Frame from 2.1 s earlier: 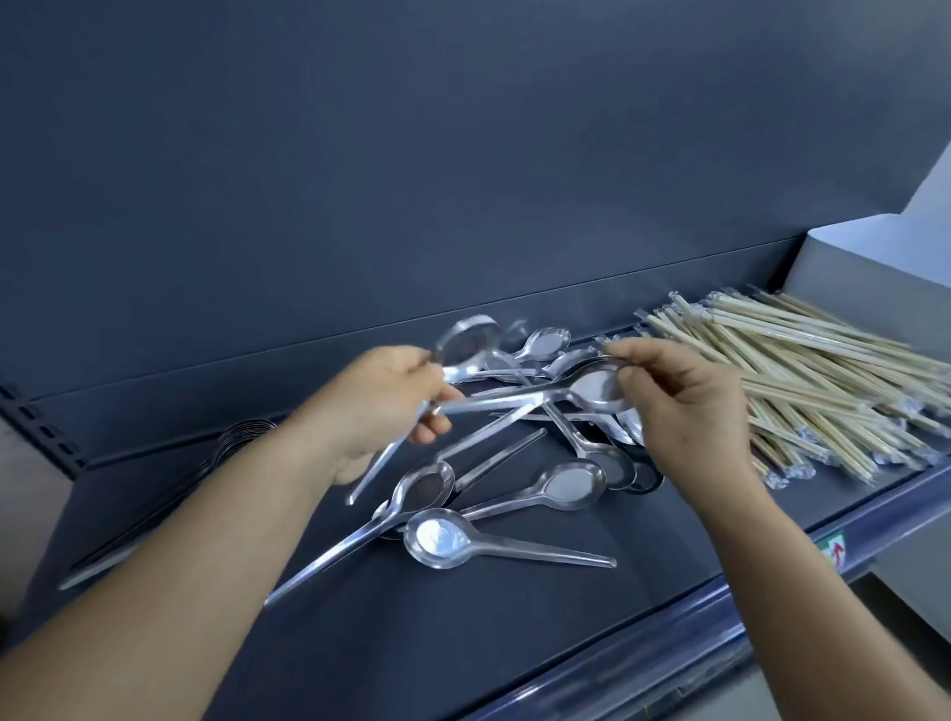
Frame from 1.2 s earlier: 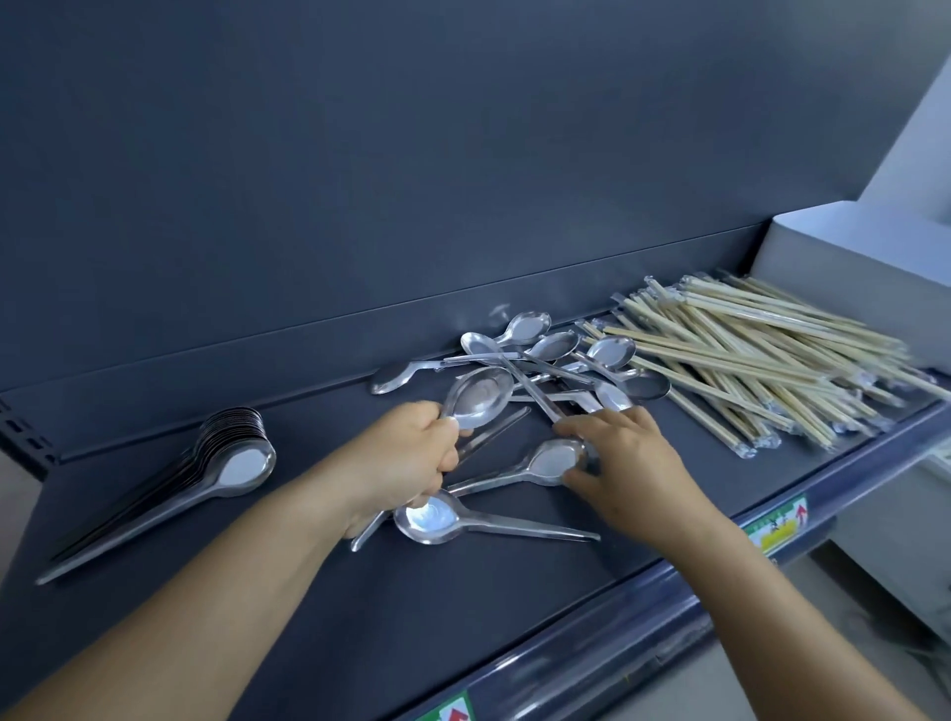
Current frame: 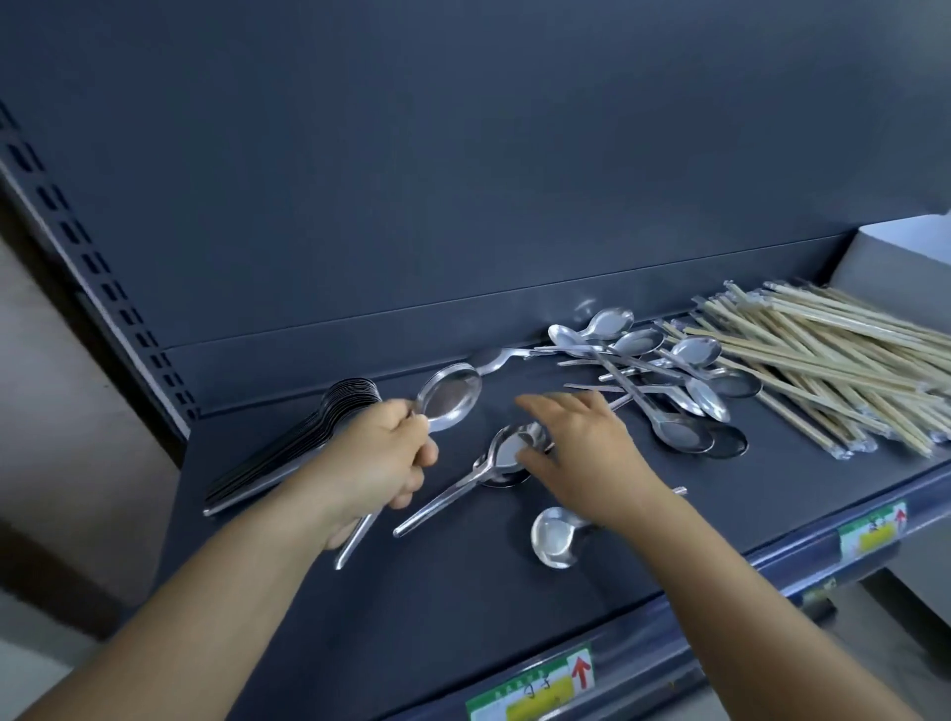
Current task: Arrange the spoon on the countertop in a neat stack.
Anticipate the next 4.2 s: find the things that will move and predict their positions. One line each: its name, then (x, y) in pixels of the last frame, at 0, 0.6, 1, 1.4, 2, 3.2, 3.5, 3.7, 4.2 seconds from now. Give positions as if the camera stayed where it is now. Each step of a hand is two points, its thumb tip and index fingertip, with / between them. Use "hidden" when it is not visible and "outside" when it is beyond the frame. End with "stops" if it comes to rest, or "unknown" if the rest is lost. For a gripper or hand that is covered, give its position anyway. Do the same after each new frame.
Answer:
small bunch of steel spoons: (419, 431) (420, 456) (460, 491) (449, 474) (456, 434) (438, 419) (471, 439) (456, 437) (330, 453)
steel spoon: (565, 531) (565, 531) (565, 531) (583, 519) (547, 428) hidden hidden hidden hidden
steel spoon: (547, 446) (547, 446) (547, 446) (547, 446) (547, 446) (531, 441) (516, 452) (478, 439) hidden
left hand: (420, 419)/(434, 439) (433, 439)/(451, 449) (479, 483)/(486, 500) (456, 472)/(459, 493) (465, 417)/(485, 429) (439, 400)/(465, 406) (481, 408)/(511, 419) (467, 426)/(484, 446) (326, 450)/(332, 443)
right hand: (517, 439)/(512, 391) (525, 423)/(513, 426) (518, 443)/(553, 450) (547, 539)/(524, 504) (554, 402)/(565, 393) (506, 403)/(521, 412) (502, 406)/(530, 438) (479, 413)/(497, 383) (386, 427)/(393, 432)

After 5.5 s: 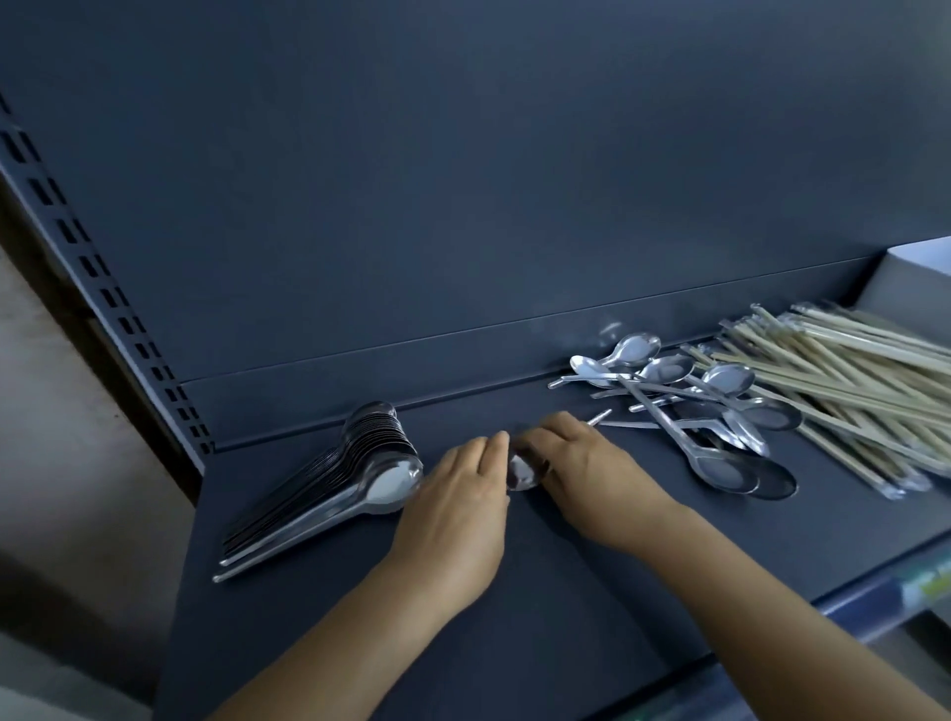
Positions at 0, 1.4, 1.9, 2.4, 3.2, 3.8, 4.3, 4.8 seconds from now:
steel spoon: (530, 464) (721, 405) (718, 460) (713, 476) hidden hidden hidden hidden
steel spoon: (691, 450) (704, 460) (761, 479) hidden hidden hidden hidden hidden
steel spoon: (767, 477) hidden hidden (811, 465) (735, 451) hidden hidden hidden
handful of nested steel spoons: hidden hidden hidden hidden (682, 459) (700, 459) (716, 451) (692, 441)
steel spoon: hidden (767, 414) (767, 414) (767, 414) (767, 414) (767, 414) (767, 414) (773, 385)
left hand: (507, 473)/(507, 405) (685, 397)/(685, 436) (697, 434)/(689, 459) (682, 485)/(682, 452) (682, 450)/(682, 452) (701, 460)/(685, 477) (741, 444)/(717, 471) (686, 431)/(684, 463)
right hand: (541, 463)/(511, 432) (732, 469)/(730, 449) (779, 484)/(762, 452) (781, 471)/(772, 455) (724, 448)/(713, 445) (740, 429)/(721, 434) (750, 441)/(747, 416) (769, 404)/(751, 387)

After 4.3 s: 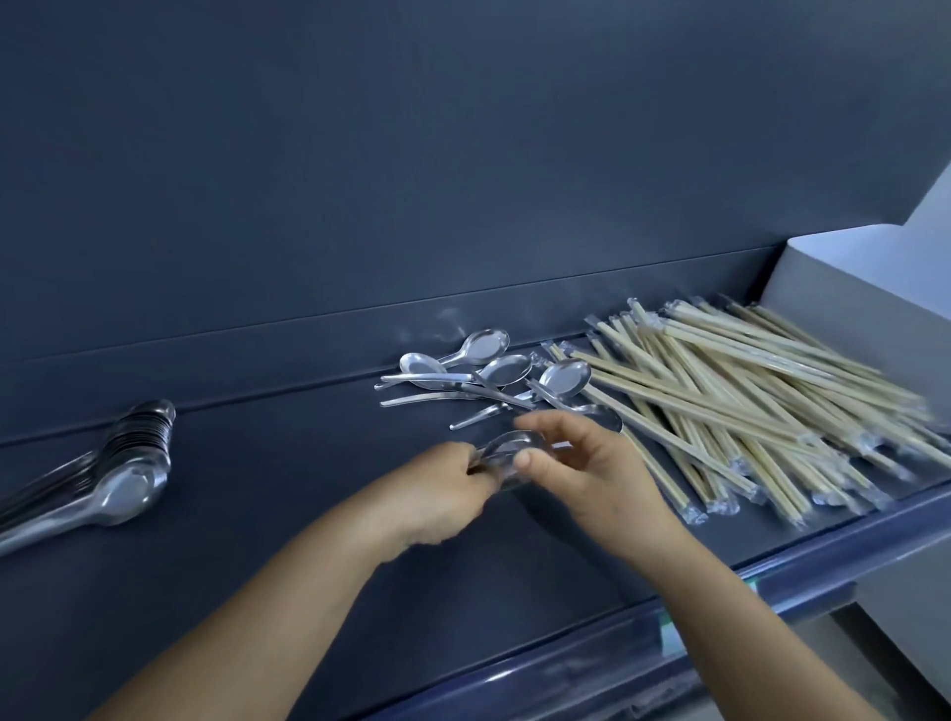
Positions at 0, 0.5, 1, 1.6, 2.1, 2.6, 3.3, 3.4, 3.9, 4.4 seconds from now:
handful of nested steel spoons: (483, 465) (473, 452) (437, 439) (422, 390) (500, 416) (516, 365) (496, 373) (478, 368) (472, 352) (381, 381)
steel spoon: (591, 418) (556, 394) (577, 396) (577, 396) (577, 396) (607, 374) hidden hidden hidden hidden
steel spoon: hidden (555, 437) (555, 437) (519, 429) hidden hidden hidden hidden hidden hidden
steel spoon: (550, 385) (550, 385) (550, 385) (550, 385) (550, 385) (550, 385) (544, 390) (540, 395) (517, 354) hidden
steel spoon: (467, 352) (467, 352) (467, 352) (467, 352) (467, 352) (467, 352) (467, 352) (467, 352) (467, 352) (463, 379)
left hand: (517, 458)/(499, 486) (466, 442)/(461, 477) (425, 433)/(438, 461) (408, 387)/(435, 408) (494, 418)/(500, 445) (498, 365)/(503, 394) (489, 374)/(495, 399) (475, 365)/(480, 389) (468, 345)/(488, 361) (367, 381)/(382, 402)
right hand: (506, 457)/(511, 428) (568, 412)/(551, 393) (516, 501)/(505, 423) (580, 392)/(565, 389) (559, 401)/(573, 377) (627, 380)/(626, 379) (561, 367)/(561, 332) (573, 372)/(566, 339) (567, 314)/(566, 319) (466, 358)/(478, 355)

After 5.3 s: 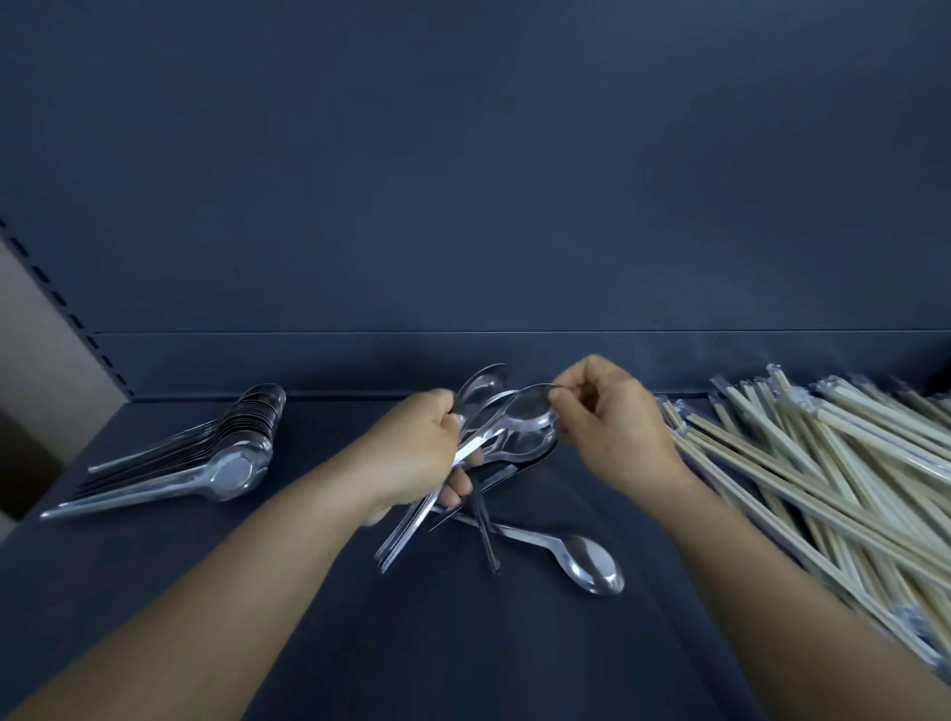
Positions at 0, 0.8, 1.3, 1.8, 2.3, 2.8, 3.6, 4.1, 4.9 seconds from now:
handful of nested steel spoons: (458, 416) (416, 423) (461, 450) (380, 456) (409, 432) (461, 433) (504, 476) (501, 475) (469, 533)
steel spoon: (508, 444) (513, 461) (483, 454) hidden hidden hidden hidden hidden hidden
steel spoon: (480, 513) (480, 513) (480, 513) (454, 470) (431, 436) hidden hidden hidden hidden
steel spoon: (502, 474) (502, 474) (502, 474) (502, 474) (502, 474) (540, 496) (502, 498) hidden hidden
steel spoon: (559, 547) (559, 547) (559, 547) (559, 547) (559, 547) (559, 547) (559, 547) (560, 533) (475, 538)
left hand: (449, 412)/(471, 435) (403, 417)/(425, 436) (459, 440)/(480, 463) (371, 465)/(386, 469) (403, 429)/(434, 432) (453, 424)/(470, 448) (503, 470)/(515, 496) (493, 468)/(494, 497) (467, 515)/(485, 546)
right hand: (554, 388)/(556, 400) (554, 419)/(551, 428) (523, 408)/(525, 414) (461, 433)/(451, 377) (488, 393)/(497, 395) (573, 474)/(591, 450) (543, 464)/(593, 471) (597, 568)/(582, 553) (547, 494)/(558, 509)

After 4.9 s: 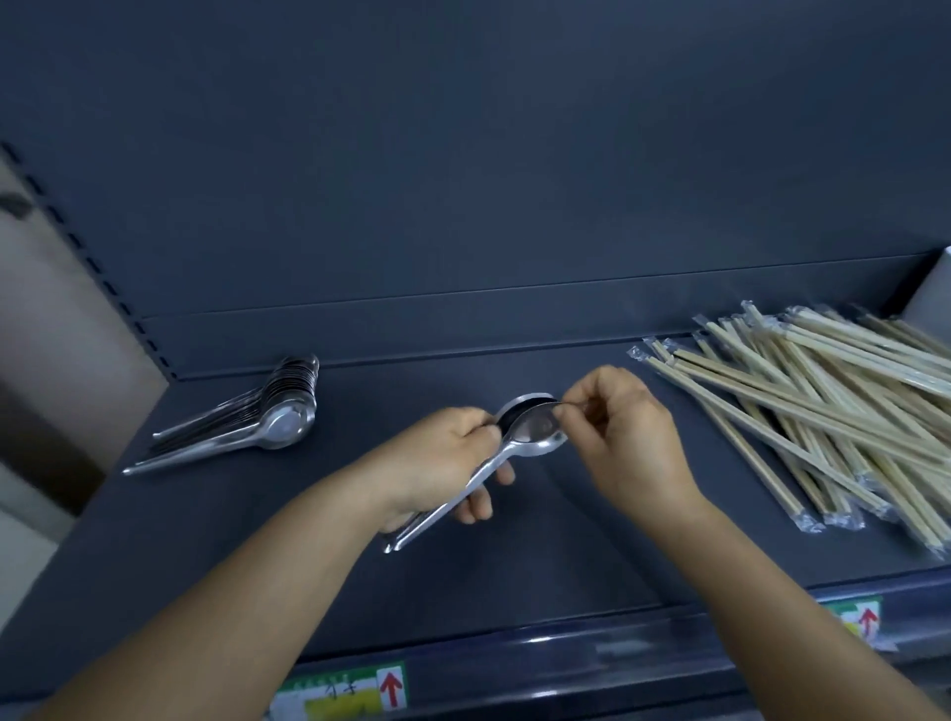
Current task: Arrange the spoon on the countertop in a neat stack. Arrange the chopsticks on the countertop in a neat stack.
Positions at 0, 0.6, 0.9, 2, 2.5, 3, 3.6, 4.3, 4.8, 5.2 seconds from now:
large stack of steel spoons: (253, 413) (253, 413) (253, 413) (304, 411) (375, 413) (373, 418) (371, 417) (370, 418) (351, 433) (351, 433)
handful of nested steel spoons: (498, 443) (301, 447) (238, 434) hidden hidden hidden hidden hidden hidden hidden
left hand: (495, 428)/(512, 452) (302, 440)/(296, 442) (236, 428)/(225, 403) (303, 410)/(311, 368) (373, 421)/(369, 369) (374, 423)/(361, 373) (366, 427)/(351, 375) (365, 431)/(341, 380) (505, 442)/(502, 376) (690, 465)/(678, 399)
right hand: (560, 407)/(571, 413) (346, 419)/(346, 418) (277, 413)/(273, 416) (332, 410)/(306, 378) (381, 422)/(386, 354) (381, 416)/(386, 352) (379, 429)/(409, 351) (382, 442)/(433, 352) (517, 447)/(539, 379) (725, 465)/(743, 403)

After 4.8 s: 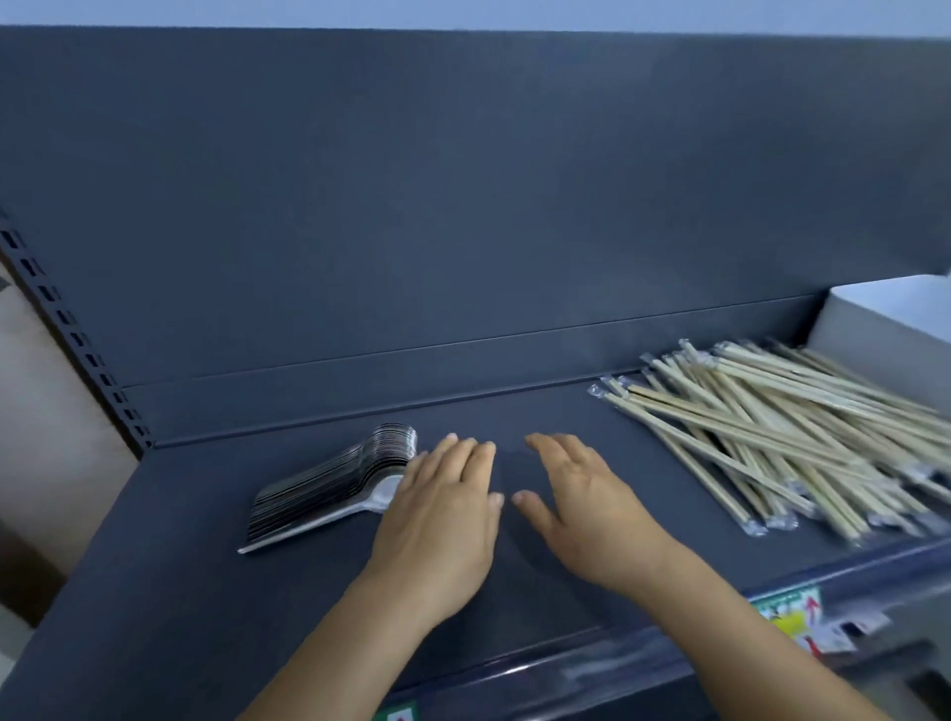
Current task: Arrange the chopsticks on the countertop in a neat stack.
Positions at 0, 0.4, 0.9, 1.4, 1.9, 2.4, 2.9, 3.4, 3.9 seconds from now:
bundle of wrapped chopsticks: hidden (694, 436) (720, 448) (689, 457) (668, 456) (669, 471) (695, 360) (703, 376) (700, 393)
left hand: (499, 479)/(490, 419) (660, 488)/(643, 430) (708, 470)/(688, 419) (663, 484)/(657, 412) (637, 478)/(631, 423) (639, 480)/(637, 423) (714, 344)/(716, 332) (744, 352)/(740, 328) (744, 327)/(738, 336)
right hand: (509, 483)/(522, 420) (689, 485)/(697, 430) (749, 462)/(728, 431) (672, 479)/(679, 430) (652, 461)/(665, 426) (657, 475)/(671, 446) (674, 379)/(680, 386) (652, 412)/(641, 410) (657, 441)/(641, 441)

